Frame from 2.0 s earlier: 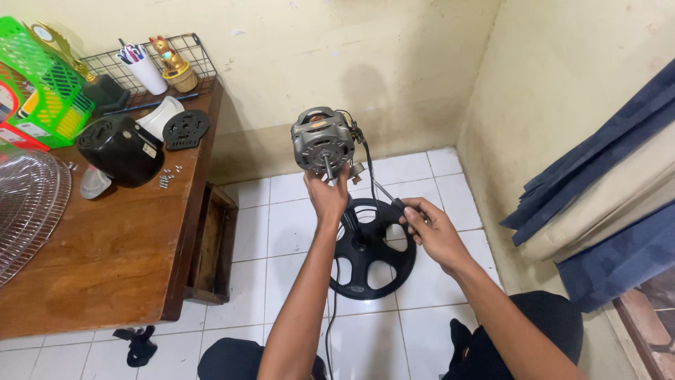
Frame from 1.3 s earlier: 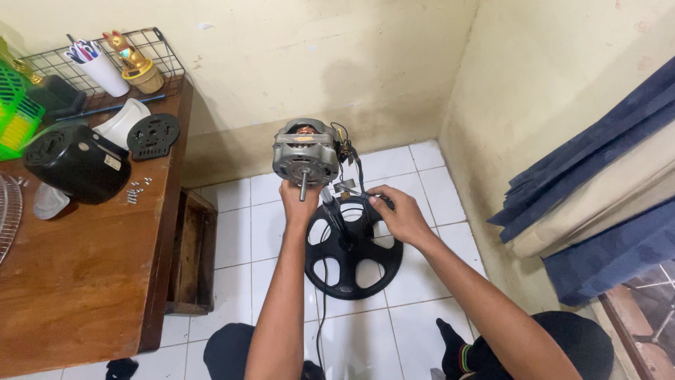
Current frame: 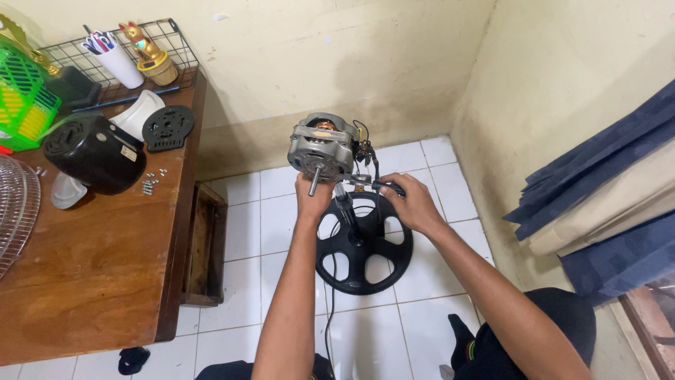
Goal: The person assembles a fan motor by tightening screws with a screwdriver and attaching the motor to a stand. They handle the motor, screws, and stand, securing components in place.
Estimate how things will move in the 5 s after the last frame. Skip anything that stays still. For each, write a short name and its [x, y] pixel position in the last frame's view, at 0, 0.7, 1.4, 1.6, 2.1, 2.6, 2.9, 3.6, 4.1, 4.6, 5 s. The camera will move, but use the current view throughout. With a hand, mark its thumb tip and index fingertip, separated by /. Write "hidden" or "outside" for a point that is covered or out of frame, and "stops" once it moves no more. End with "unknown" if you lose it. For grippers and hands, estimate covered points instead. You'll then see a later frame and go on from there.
black-handled screwdriver: [382, 185] [374, 182] [369, 185] [364, 185] [373, 184] [367, 182] [370, 189] [361, 189] stops
right hand: [383, 189]/[381, 181] [379, 189]/[384, 183] [375, 190]/[378, 183] [373, 189]/[378, 189] [373, 191]/[380, 179] [371, 182]/[381, 187] [372, 194]/[381, 188] [363, 197]/[370, 185] [362, 200]/[367, 192] [365, 197]/[368, 182] [359, 196]/[368, 192]

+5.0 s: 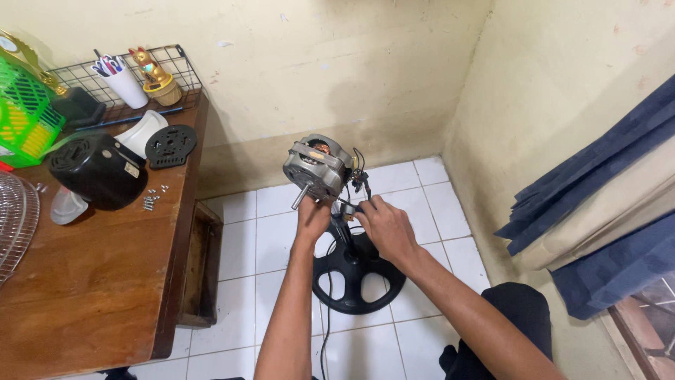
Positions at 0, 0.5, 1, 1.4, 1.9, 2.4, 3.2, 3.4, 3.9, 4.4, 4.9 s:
right hand: [355, 216]/[363, 211] [368, 222]/[360, 209] [355, 213]/[355, 209] [362, 222]/[358, 211] [356, 216]/[359, 207] [360, 218]/[364, 210] [360, 219]/[367, 213] [361, 214]/[367, 214] [363, 220]/[364, 209] [358, 211]/[366, 208] [358, 214]/[366, 211]

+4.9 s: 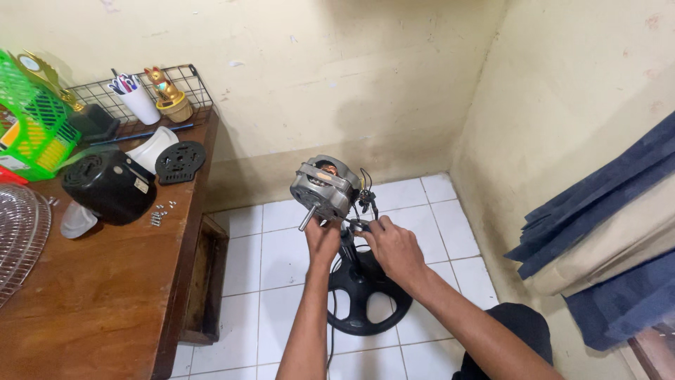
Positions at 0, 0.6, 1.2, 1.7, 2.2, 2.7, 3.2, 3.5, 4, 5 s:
right hand: [365, 235]/[373, 232] [369, 241]/[370, 233] [373, 247]/[365, 234] [363, 241]/[362, 235] [373, 238]/[368, 228] [361, 234]/[362, 228] [371, 242]/[365, 233] [362, 236]/[362, 229] [376, 241]/[367, 228] [367, 241]/[365, 233]

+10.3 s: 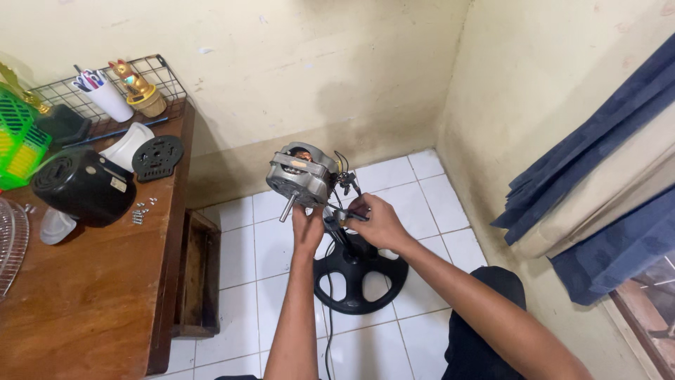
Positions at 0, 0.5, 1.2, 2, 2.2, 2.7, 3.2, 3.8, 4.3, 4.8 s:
black-handled screwdriver: [348, 214] [343, 210] [339, 211] [344, 212] [345, 206] [359, 220] [342, 254] [267, 271] [151, 266] [101, 248]
left hand: [321, 200]/[315, 189] [321, 197]/[311, 188] [318, 200]/[309, 193] [321, 198]/[312, 190] [322, 196]/[315, 189] [322, 201]/[310, 191] [339, 274]/[341, 260] [272, 277]/[272, 270] [156, 269]/[159, 266] [103, 254]/[105, 263]
right hand: [347, 222]/[352, 208] [346, 218]/[346, 212] [344, 225]/[342, 217] [346, 218]/[346, 213] [344, 213]/[347, 209] [360, 228]/[362, 218] [348, 267]/[345, 249] [278, 287]/[265, 264] [168, 278]/[166, 261] [117, 251]/[114, 239]

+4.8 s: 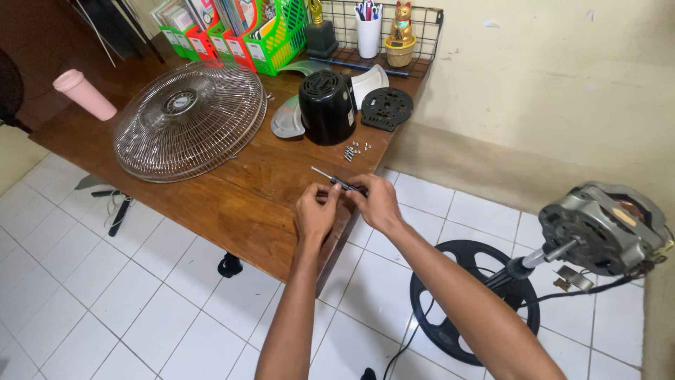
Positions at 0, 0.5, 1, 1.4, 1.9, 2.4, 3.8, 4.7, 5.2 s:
black-handled screwdriver: [340, 183] [329, 186] [334, 183] [330, 175] [329, 171] [329, 171] [335, 161] stops
small silver screw: hidden hidden hidden hidden hidden hidden hidden [386, 209] [489, 328]
left hand: [337, 188]/[330, 194] [331, 198]/[322, 178] [333, 196]/[331, 173] [332, 197]/[330, 172] [336, 199]/[334, 170] [335, 199]/[334, 167] [335, 200]/[331, 168] [327, 196]/[316, 171] [465, 321]/[461, 297]
right hand: [349, 193]/[351, 181] [338, 194]/[341, 179] [342, 196]/[342, 174] [339, 194]/[344, 168] [346, 162]/[352, 156] [347, 160]/[352, 156] [351, 164]/[357, 161] [394, 211]/[395, 212] [505, 334]/[496, 337]

